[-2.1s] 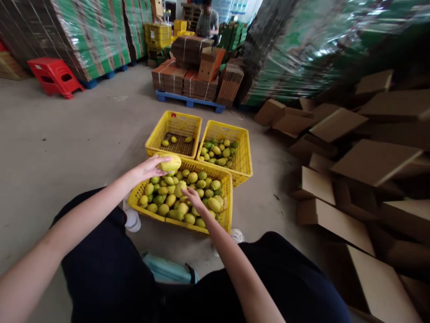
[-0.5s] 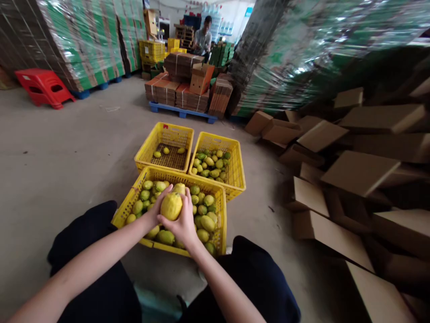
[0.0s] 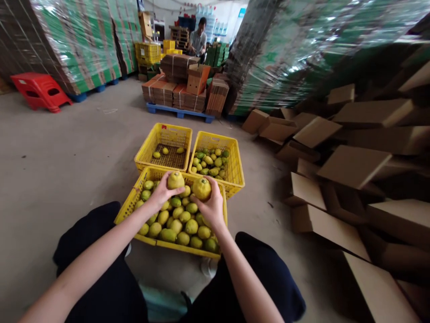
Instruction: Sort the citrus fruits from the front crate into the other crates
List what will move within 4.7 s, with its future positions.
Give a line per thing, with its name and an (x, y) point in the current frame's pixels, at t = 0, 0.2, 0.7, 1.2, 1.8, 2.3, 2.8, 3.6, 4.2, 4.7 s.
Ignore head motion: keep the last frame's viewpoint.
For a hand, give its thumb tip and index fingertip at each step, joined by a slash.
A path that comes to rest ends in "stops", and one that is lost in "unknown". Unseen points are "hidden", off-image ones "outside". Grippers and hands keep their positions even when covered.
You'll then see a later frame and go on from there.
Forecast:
large bumpy yellow lemon: (202, 188) (202, 188) (202, 186) (200, 184) (199, 192) (198, 191) (191, 191) (193, 195) (195, 192) (202, 183)
left hand: (185, 189)/(179, 176) (191, 197)/(190, 178) (191, 193)/(191, 175) (184, 185)/(179, 172) (187, 182)/(187, 179) (169, 168)/(179, 178) (165, 172)/(174, 175) (169, 177)/(182, 183) (178, 176)/(183, 181) (182, 186)/(181, 166)
right hand: (192, 195)/(201, 178) (198, 195)/(203, 178) (196, 193)/(207, 179) (193, 193)/(205, 174) (197, 185)/(195, 182) (209, 176)/(195, 179) (200, 180)/(192, 176) (197, 184)/(187, 187) (200, 181)/(190, 186) (193, 192)/(207, 174)

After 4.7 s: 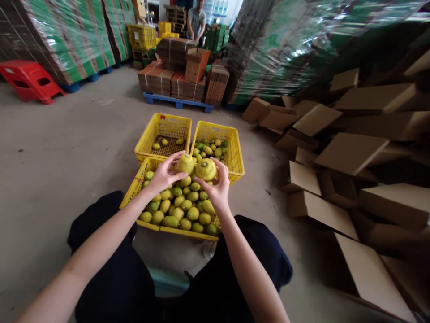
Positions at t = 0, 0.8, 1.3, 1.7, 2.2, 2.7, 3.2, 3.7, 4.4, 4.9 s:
large bumpy yellow lemon: (206, 170) (226, 187) (210, 204) (183, 250) hidden hidden hidden hidden hidden hidden
small yellow lemon: (185, 164) (180, 195) hidden hidden hidden hidden hidden hidden hidden hidden
large ridged yellow lemon: hidden hidden hidden hidden hidden hidden hidden hidden (160, 179) (178, 167)
green lemon: hidden hidden hidden hidden hidden hidden hidden (188, 218) (189, 222) (206, 180)
left hand: (186, 173)/(184, 154) (177, 182)/(184, 186) (188, 197)/(194, 194) (172, 205)/(172, 198) (166, 207)/(165, 201) (156, 202)/(160, 197) (166, 183)/(164, 174) (182, 211)/(188, 210) (162, 186)/(161, 175) (177, 184)/(180, 151)
right hand: (196, 179)/(210, 160) (231, 171)/(221, 175) (208, 189)/(202, 194) (174, 235)/(173, 243) (198, 193)/(192, 194) (189, 207)/(188, 215) (190, 226)/(191, 219) (186, 223)/(185, 205) (190, 228)/(187, 219) (196, 182)/(203, 174)

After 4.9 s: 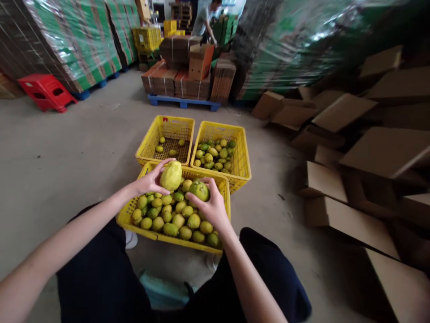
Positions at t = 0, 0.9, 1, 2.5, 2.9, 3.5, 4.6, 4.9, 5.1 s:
large ridged yellow lemon: (171, 176) (172, 192) (173, 193) (181, 184) (178, 188) (172, 197) (198, 182) (190, 191) (189, 194)
green lemon: (199, 191) (192, 195) (192, 196) hidden hidden (180, 177) (177, 174) (174, 182) (173, 184)
left hand: (169, 195)/(175, 158) (168, 179)/(179, 184) (168, 179)/(179, 184) (176, 172)/(188, 175) (177, 175)/(181, 176) (178, 179)/(180, 178) (173, 175)/(175, 167) (178, 176)/(179, 174) (177, 175)/(179, 176)
right hand: (187, 194)/(197, 184) (202, 183)/(189, 187) (203, 184)/(190, 188) unknown

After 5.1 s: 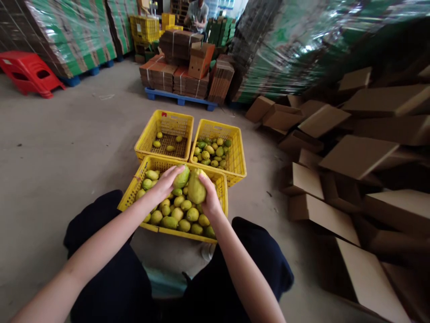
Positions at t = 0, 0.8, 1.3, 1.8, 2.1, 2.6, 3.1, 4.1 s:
large ridged yellow lemon: (197, 186) (208, 173) (205, 176) (196, 186) (200, 177) (215, 188) (196, 190) (199, 187)
green lemon: (181, 176) (189, 170) (184, 168) (179, 179) (176, 174) (177, 175) (179, 182) (181, 179)
left hand: (186, 166)/(186, 168) (193, 180)/(187, 162) (183, 166)/(186, 159) (180, 168)/(182, 171) (173, 164)/(178, 164) (174, 164)/(183, 166) (179, 166)/(185, 172) (180, 168)/(184, 172)
right hand: (199, 174)/(196, 173) (197, 178)/(211, 165) (206, 175)/(210, 167) (202, 176)/(197, 178) (211, 174)/(205, 174) (222, 175)/(207, 178) (199, 181)/(195, 178) (202, 175)/(193, 176)

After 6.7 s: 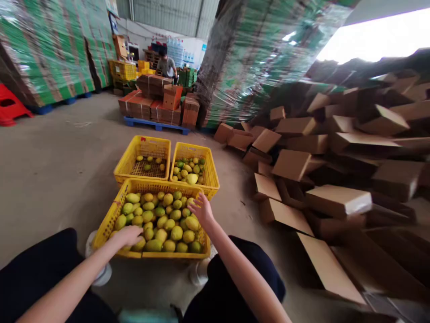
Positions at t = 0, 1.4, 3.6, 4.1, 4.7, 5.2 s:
smooth round yellow lemon: hidden hidden (211, 191) (197, 191) (184, 187) (188, 173)
small yellow-green lemon: hidden hidden hidden (166, 186) (164, 186) (164, 173)
left hand: (146, 237)/(144, 238) (127, 251)/(134, 236) unknown
right hand: (195, 195)/(191, 195) (184, 223)/(180, 218) (216, 183)/(210, 186) (201, 181)/(193, 183) (183, 189)/(184, 179) (179, 181)/(192, 165)

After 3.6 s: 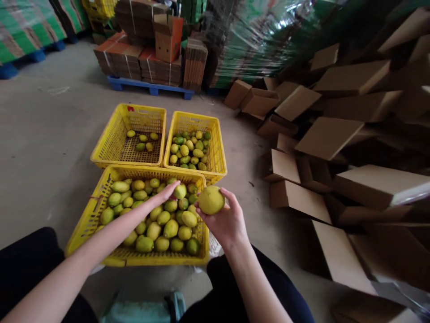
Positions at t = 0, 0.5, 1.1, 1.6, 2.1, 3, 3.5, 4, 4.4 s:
smooth round yellow lemon: (211, 199) (184, 215) (161, 207) (162, 192) (155, 196) (159, 187) (159, 196) (165, 197) (160, 210)
small yellow-green lemon: hidden (136, 201) (128, 208) (120, 191) (122, 190) (132, 182) (131, 191) (135, 189) (137, 192)
right hand: (218, 188)/(209, 190) (190, 199)/(178, 197) (156, 217)/(164, 189) (145, 209)/(170, 174) (142, 213)/(164, 184) (158, 191)/(168, 180) (153, 190)/(157, 186) (173, 189)/(171, 182) (142, 228)/(160, 192)

